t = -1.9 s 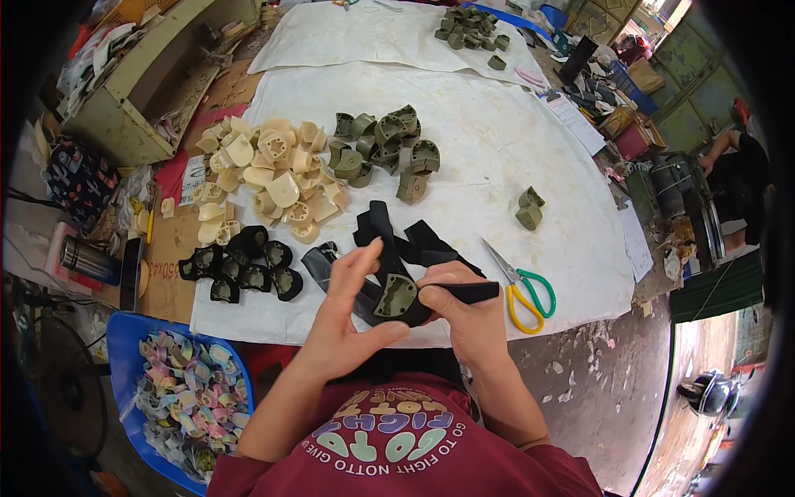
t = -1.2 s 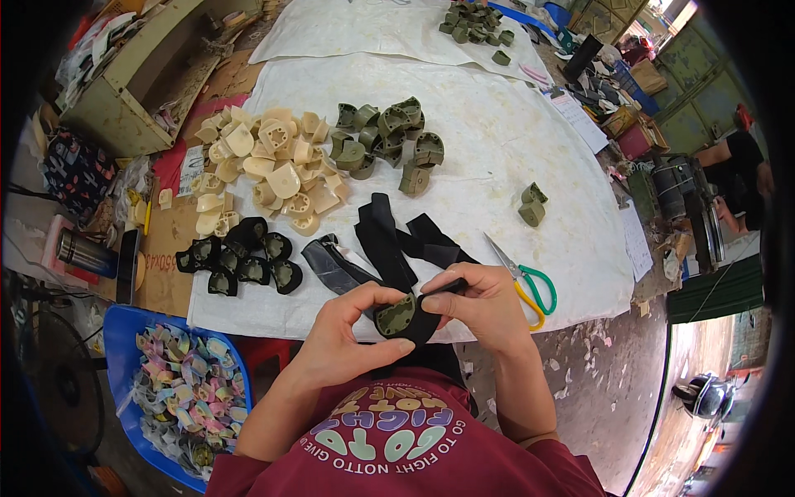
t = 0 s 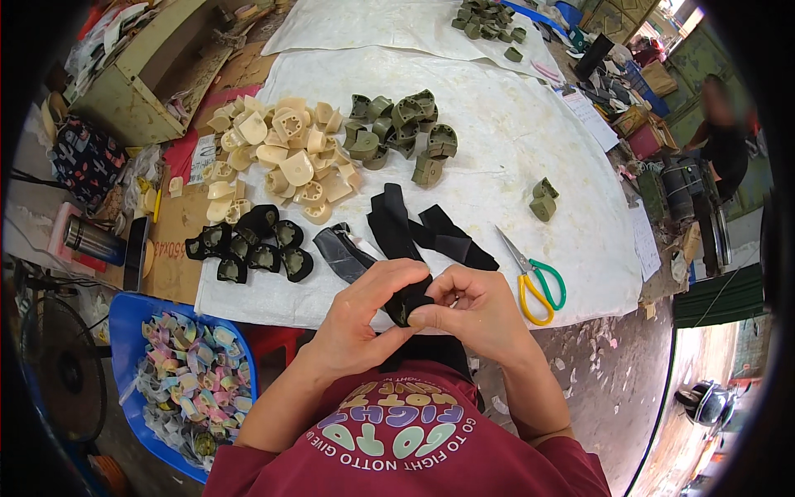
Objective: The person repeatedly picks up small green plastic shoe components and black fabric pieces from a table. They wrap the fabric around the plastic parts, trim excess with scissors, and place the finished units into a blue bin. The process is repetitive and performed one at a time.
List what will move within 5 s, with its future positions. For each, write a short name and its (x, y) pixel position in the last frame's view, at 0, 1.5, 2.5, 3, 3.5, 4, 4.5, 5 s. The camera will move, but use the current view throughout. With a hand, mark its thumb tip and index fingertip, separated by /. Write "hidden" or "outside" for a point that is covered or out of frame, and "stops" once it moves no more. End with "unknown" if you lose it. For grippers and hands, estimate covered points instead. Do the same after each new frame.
green plastic heel piece: (407, 308) (469, 334) (458, 324) (443, 322) (443, 309) (440, 323) (440, 298) (437, 278)
black fabric strip: (411, 298) (476, 331) (459, 316) (444, 318) (444, 308) (435, 322) (441, 296) (428, 287)
scissors with yellow and green handles: (528, 270) (505, 367) (548, 261) stops
left hand: (415, 326)/(428, 272) (472, 341)/(481, 340) (461, 349)/(474, 293) (439, 340)/(460, 299) (445, 342)/(450, 296) (419, 329)/(432, 294) (427, 299)/(443, 277) (440, 307)/(432, 246)
right hand: (415, 318)/(430, 309) (498, 408)/(510, 369) (518, 316)/(531, 288) (446, 335)/(455, 330) (451, 328)/(463, 324) (448, 330)/(442, 292) (431, 302)/(432, 264) (459, 254)/(426, 241)

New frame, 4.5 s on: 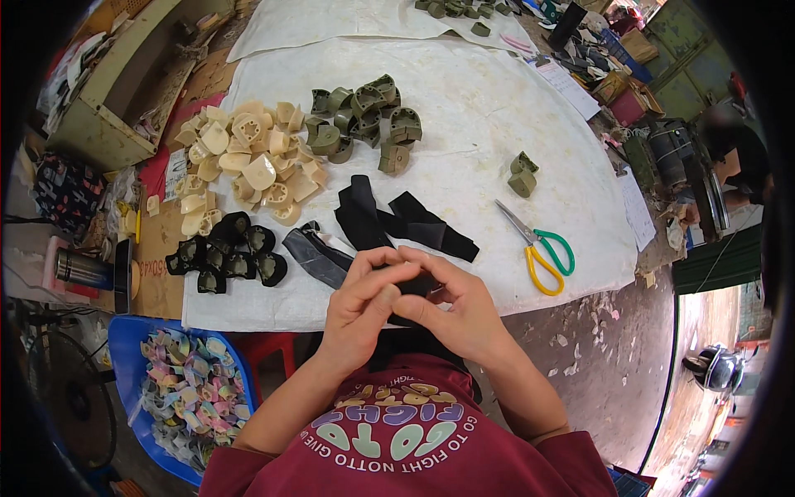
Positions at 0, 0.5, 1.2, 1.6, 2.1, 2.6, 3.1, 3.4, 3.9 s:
green plastic heel piece: (412, 291) (406, 269) (400, 285) (389, 277) (383, 279) (383, 291) (372, 264) (397, 255) (380, 271)
black fabric strip: (412, 288) (397, 280) (392, 288) (374, 279) (368, 281) (374, 291) (372, 260) (389, 268) (381, 289)
left hand: (398, 293)/(413, 268) (413, 300)/(395, 237) (417, 323)/(385, 236) (382, 309)/(350, 229) (355, 301)/(348, 227) (347, 299)/(356, 231) (361, 265)/(356, 229) (401, 292)/(366, 231) (328, 275)/(357, 216)
right hand: (403, 296)/(401, 256) (425, 243)/(392, 232) (396, 265)/(376, 259) (404, 267)/(374, 247) (393, 279)/(369, 248) (376, 278)/(356, 259) (389, 272)/(386, 228) (401, 236)/(386, 221) (355, 313)/(357, 227)

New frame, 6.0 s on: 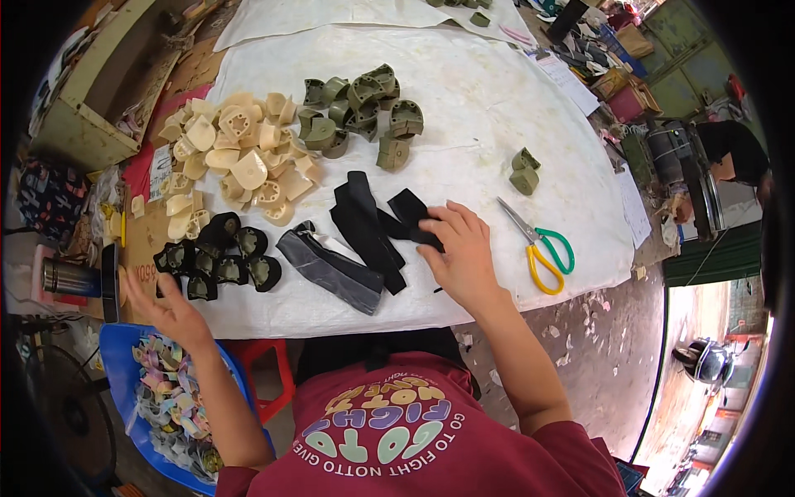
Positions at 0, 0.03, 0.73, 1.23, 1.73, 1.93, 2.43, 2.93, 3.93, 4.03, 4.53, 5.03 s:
scissors with yellow and green handles: (533, 237) (533, 237) (533, 237) (533, 237) (533, 237) (533, 237) (533, 237) (533, 237) (529, 237) (529, 235) (501, 350) (494, 361)
bunch of black fabric strips: (415, 219) (416, 219) (432, 244) (426, 262) (422, 269) (414, 291) (409, 313) (420, 320) (427, 322) (425, 323) (435, 328) (456, 339)
left hand: (158, 276)/(128, 268) (169, 271)/(138, 260) (417, 226)/(432, 244) (419, 271)/(410, 290) (405, 280)/(405, 301) (393, 258)/(420, 271) (382, 253)/(428, 267) (429, 293)/(441, 289) (441, 306)/(447, 302) (439, 306)/(444, 300) (452, 308)/(455, 310) (469, 330)/(472, 337)
right hand: (432, 245)/(436, 228) (431, 246)/(434, 230) (454, 273)/(456, 259) (464, 310)/(461, 298) (422, 285)/(435, 245) (425, 308)/(432, 265) (411, 295)/(422, 285) (431, 293)/(438, 290) (554, 271)/(555, 241) (554, 266)/(551, 237) (497, 391)/(510, 347) (488, 401)/(505, 362)

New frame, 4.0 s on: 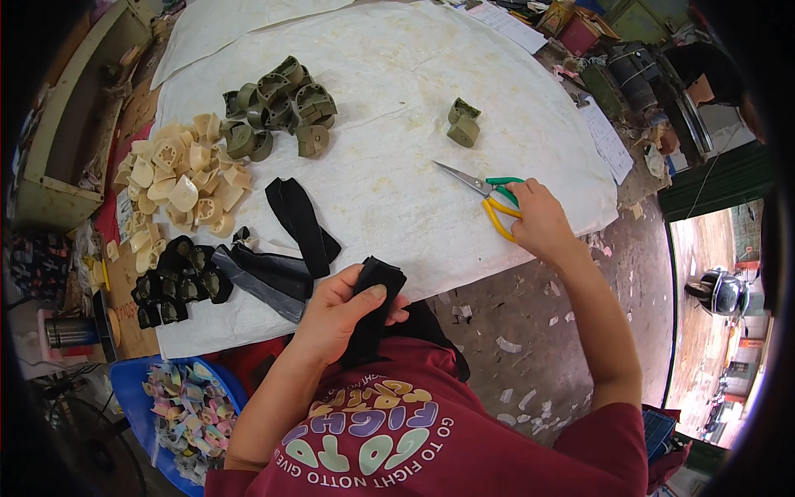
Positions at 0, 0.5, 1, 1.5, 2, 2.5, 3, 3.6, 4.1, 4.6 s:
scissors with yellow and green handles: (488, 191) (472, 322) (465, 335) (469, 348) (469, 352) (470, 359) (469, 361) (524, 293) (490, 196) (490, 196)
bunch of black fabric strips: (373, 307) (388, 310) (415, 318) (423, 335) (425, 337) (428, 342) (438, 345) (415, 332) (274, 274) (301, 239)
left hand: (382, 286)/(391, 279) (399, 286)/(407, 287) (425, 307)/(432, 313) (435, 320)/(439, 329) (437, 325)/(439, 334) (440, 329)/(442, 338) (446, 339)/(447, 346) (424, 320)/(430, 326) (236, 240)/(249, 219) (274, 228)/(265, 204)
right hand: (523, 220)/(514, 188) (474, 369)/(486, 317) (465, 381)/(483, 335) (474, 373)/(489, 348) (459, 391)/(479, 354) (466, 379)/(484, 359) (462, 376)/(479, 359) (505, 314)/(527, 294) (388, 274)/(380, 252) (348, 275)/(357, 266)

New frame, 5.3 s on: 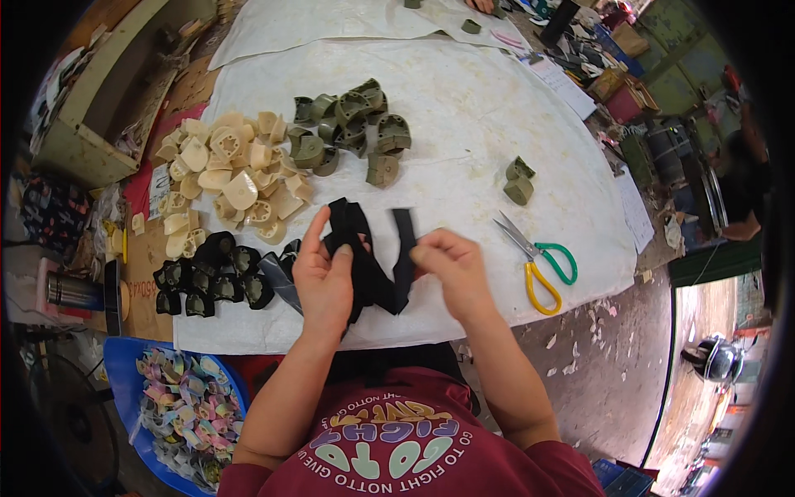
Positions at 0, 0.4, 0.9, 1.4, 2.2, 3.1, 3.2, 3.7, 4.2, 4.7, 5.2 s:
bunch of black fabric strips: (365, 271) (347, 247) stops
black fabric strip: (404, 257) (548, 256) (482, 267) (549, 274) (517, 294) (451, 304) (417, 319) (400, 330) (384, 342) (382, 336) (393, 317)
green plastic heel piece: (518, 190) (518, 190) (518, 190) (518, 190) (518, 190) (412, 300) (376, 312) (343, 329) (349, 321) (357, 319) (345, 316)
left hand: (349, 248)/(327, 210) (326, 240)/(309, 197) (461, 274)/(478, 239) (521, 225)/(514, 197) (483, 176)/(467, 144) (394, 261)/(424, 271) (352, 279)/(384, 278) (333, 331)/(334, 291) (335, 331)/(342, 285) (343, 332)/(343, 277) (367, 334)/(320, 266)
right hand: (419, 251)/(417, 253) (551, 269)/(556, 264) (489, 258)/(492, 234) (562, 271)/(559, 266) (521, 299)/(522, 292) (460, 310)/(456, 301) (431, 322)/(424, 313) (406, 344)/(401, 325) (393, 337)/(386, 288) (393, 330)/(390, 279) (396, 326)/(402, 282)

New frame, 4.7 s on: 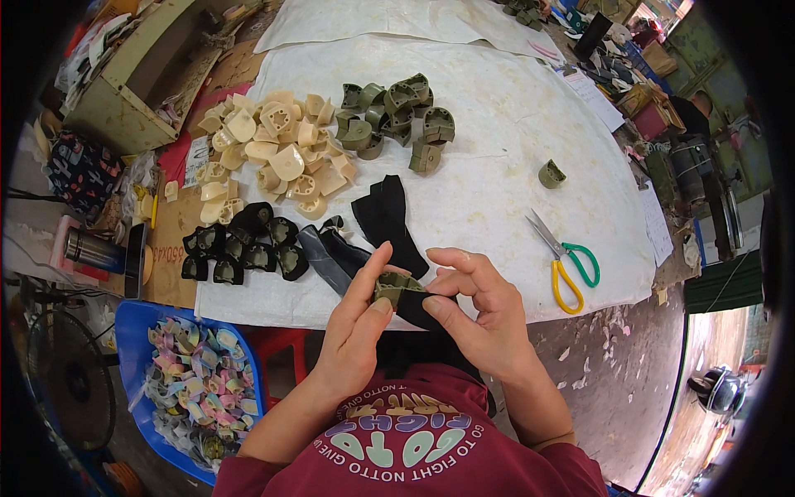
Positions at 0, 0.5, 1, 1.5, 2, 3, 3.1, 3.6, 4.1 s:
black fabric strip: (420, 309) (433, 291) (466, 279) (481, 284) (477, 272) (470, 298) (465, 302) (460, 321) (427, 304)
green plastic heel piece: (397, 290) (387, 284) (419, 296) (419, 296) (441, 314) (427, 297) (427, 298) (436, 323) (422, 312)
left hand: (381, 303)/(386, 250) (405, 307)/(365, 236) (420, 317)/(399, 249) (427, 318)/(372, 236) (441, 342)/(409, 260) (438, 322)/(422, 282) (439, 326)/(424, 287) (442, 356)/(444, 310) (425, 334)/(429, 279)
right hand: (431, 304)/(435, 253) (433, 301)/(446, 256) (459, 301)/(443, 283) (469, 302)/(460, 295) (464, 298)/(456, 292) (442, 307)/(450, 286) (444, 304)/(452, 287) (455, 307)/(452, 298) (428, 332)/(436, 311)

